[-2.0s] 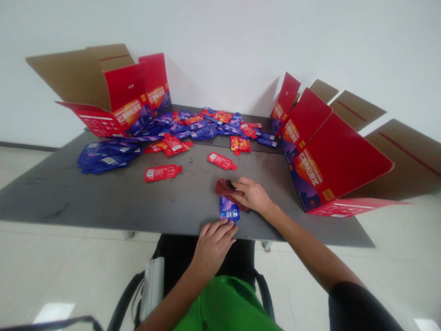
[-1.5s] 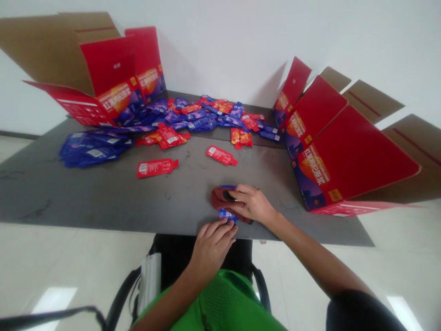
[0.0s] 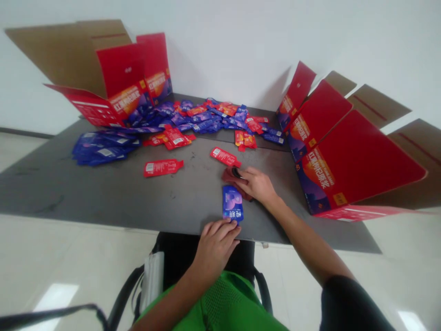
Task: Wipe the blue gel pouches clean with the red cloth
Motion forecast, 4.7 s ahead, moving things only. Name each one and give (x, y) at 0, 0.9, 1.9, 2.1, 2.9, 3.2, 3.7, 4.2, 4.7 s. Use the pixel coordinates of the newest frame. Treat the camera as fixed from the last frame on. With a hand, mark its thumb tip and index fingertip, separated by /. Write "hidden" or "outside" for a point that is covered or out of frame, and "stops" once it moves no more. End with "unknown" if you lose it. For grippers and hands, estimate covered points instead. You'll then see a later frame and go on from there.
dark red cloth: (234, 180) (267, 169) (266, 169) (262, 172) (258, 176) (257, 175) (264, 186) (258, 179) (257, 180)
blue gel pouch: (233, 204) (246, 199) hidden hidden hidden hidden hidden hidden hidden
left hand: (240, 241)/(242, 229) (234, 206)/(235, 195) (159, 112)/(152, 106) (157, 110)/(149, 104) (155, 110)/(148, 105) (178, 103)/(176, 99) (264, 163)/(257, 164) (245, 129)/(244, 123) (246, 124)/(243, 119)
right hand: (236, 183)/(236, 176) (269, 166)/(267, 163) (267, 167)/(265, 164) (264, 170)/(261, 167) (259, 172)/(256, 171) (258, 173)/(255, 169) (258, 174)/(256, 178) stops

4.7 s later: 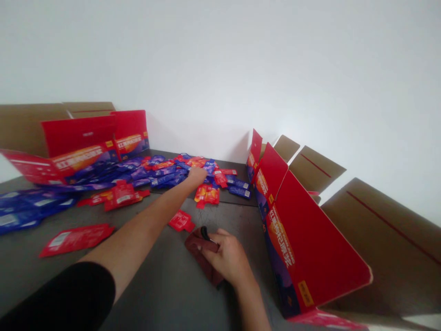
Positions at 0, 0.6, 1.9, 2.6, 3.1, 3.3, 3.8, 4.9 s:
dark red cloth: (203, 253) (221, 250) (174, 271) (147, 310) (144, 312) (156, 286) (133, 314) (166, 281)
blue gel pouch: hidden (217, 213) (139, 328) outside stops
left hand: (209, 177)/(208, 172) (212, 203)/(210, 215) outside outside outside outside stops
right hand: (204, 248)/(205, 253) (217, 233)/(218, 238) (169, 277)/(179, 267) (152, 311)/(158, 290) (148, 311)/(154, 289) (151, 300)/(161, 278) (142, 314)/(152, 292) (162, 286)/(170, 269)

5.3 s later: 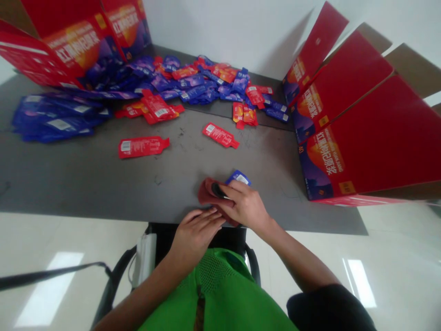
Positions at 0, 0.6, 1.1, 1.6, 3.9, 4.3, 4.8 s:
dark red cloth: (214, 196) (249, 167) (282, 172) (285, 174) (275, 179) (276, 179) (272, 177)
left hand: (219, 226)/(226, 220) (221, 226)/(227, 220) (233, 212)/(232, 197) (234, 188)/(230, 187) (235, 100)/(231, 101) (243, 114)/(239, 108) (235, 94)/(232, 87)
right hand: (220, 198)/(218, 187) (251, 166)/(252, 161) (283, 172)/(286, 167) (289, 173)/(290, 168) (282, 179)/(276, 173) (281, 175)/(275, 170) (276, 177)/(272, 170)

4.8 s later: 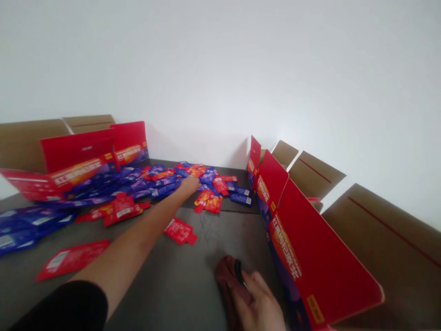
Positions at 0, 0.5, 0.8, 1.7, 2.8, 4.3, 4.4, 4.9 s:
dark red cloth: (231, 288) (232, 295) (234, 293) (236, 287) (185, 278) (182, 275) (163, 305) (163, 305)
blue gel pouch: hidden hidden (204, 175) outside outside stops
right hand: (235, 288)/(231, 275) (236, 285)/(233, 273) (236, 283)/(234, 273) (234, 285)/(238, 270) (182, 286)/(186, 266) (181, 285)/(184, 266) (163, 318)/(170, 292) (161, 317)/(168, 291)

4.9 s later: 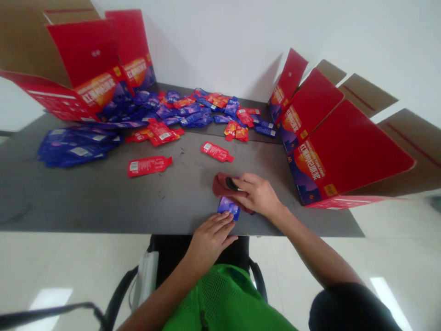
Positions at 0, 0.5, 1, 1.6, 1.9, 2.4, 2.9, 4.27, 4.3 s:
dark red cloth: (228, 188) (232, 177) (238, 174) (267, 164) (267, 166) (268, 164) (239, 188) (238, 171) (239, 169)
blue gel pouch: (229, 205) (229, 205) (229, 205) (236, 201) (235, 196) stops
left hand: (237, 235)/(236, 225) (237, 235)/(237, 224) (238, 235)/(238, 225) (244, 191)/(235, 181) (246, 188)/(242, 182) (235, 221)/(243, 212) (244, 237)/(246, 222) stops
right hand: (231, 193)/(228, 183) (232, 183)/(231, 173) (239, 176)/(238, 168) (269, 164)/(268, 158) (268, 165)/(266, 159) (269, 165)/(268, 158) (246, 191)/(242, 182) (241, 173)/(238, 166) (241, 175)/(239, 168)

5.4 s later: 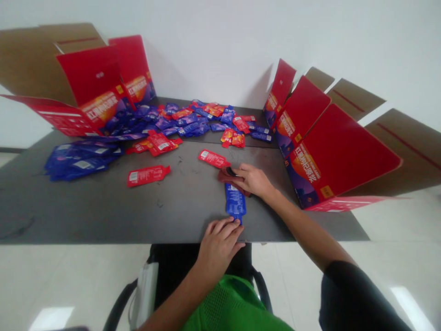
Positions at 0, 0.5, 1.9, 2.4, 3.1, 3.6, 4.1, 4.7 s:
dark red cloth: (232, 178) (233, 176) (266, 164) (262, 167) (257, 173) (253, 176) (254, 177) (256, 180)
blue gel pouch: (236, 200) (236, 200) (176, 106) hidden hidden hidden hidden hidden
left hand: (244, 243)/(244, 227) (246, 244)/(244, 228) (179, 122)/(172, 114) (160, 109)/(154, 102) (161, 108)/(155, 103) (234, 128)/(229, 130) (264, 143)/(265, 138) (272, 138)/(269, 136)
right hand: (232, 181)/(230, 173) (236, 179)/(234, 172) (268, 164)/(266, 158) (266, 166)/(262, 164) unknown

